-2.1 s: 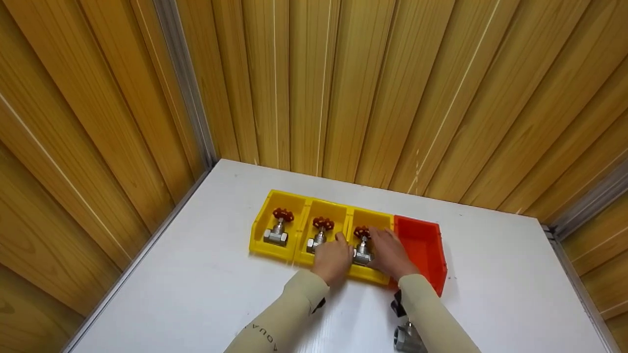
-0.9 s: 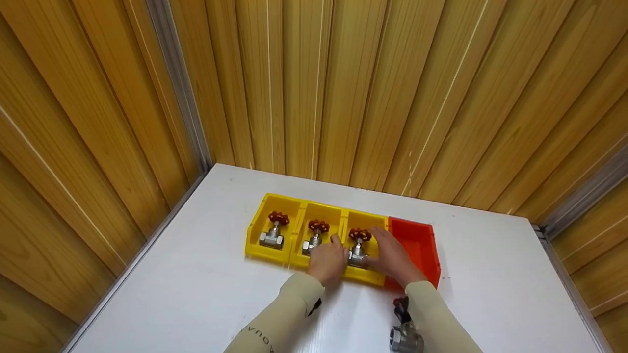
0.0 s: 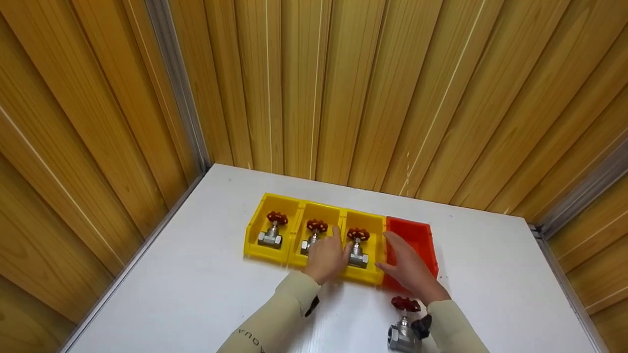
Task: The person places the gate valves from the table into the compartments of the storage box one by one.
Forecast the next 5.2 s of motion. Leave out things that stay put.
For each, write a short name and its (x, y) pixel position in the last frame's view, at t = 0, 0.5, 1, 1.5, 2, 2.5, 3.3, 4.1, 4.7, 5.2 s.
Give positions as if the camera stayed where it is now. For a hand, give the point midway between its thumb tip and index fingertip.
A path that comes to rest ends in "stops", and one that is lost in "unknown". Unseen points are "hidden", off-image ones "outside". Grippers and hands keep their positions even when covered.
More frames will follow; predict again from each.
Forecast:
left hand: (351, 240) (361, 244) (372, 251) (381, 258) (384, 258) (390, 259) (396, 259) (391, 255) stops
right hand: (383, 251) (398, 259) (405, 271) (407, 291) (402, 313) (409, 323) (407, 325) (411, 325) (415, 326) (410, 321)

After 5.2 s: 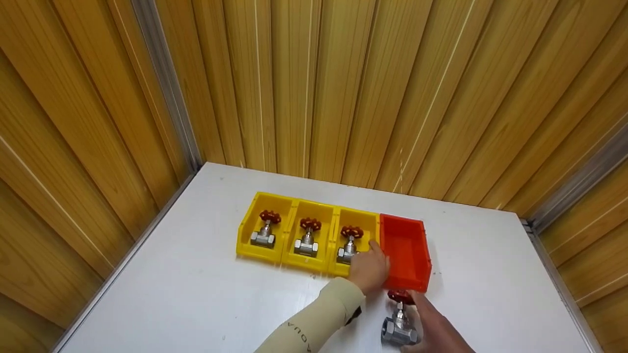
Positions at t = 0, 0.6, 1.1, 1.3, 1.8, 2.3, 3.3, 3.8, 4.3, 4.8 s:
steel gate valve with red handwheel: (399, 320) (402, 310) (405, 299) (406, 296) (407, 289) (409, 283) (407, 272) (408, 265) (408, 260) (406, 254)
right hand: (403, 319) (407, 311) (410, 302) (412, 299) (415, 291) (417, 285) (415, 273) (415, 267) (416, 261) (415, 256)

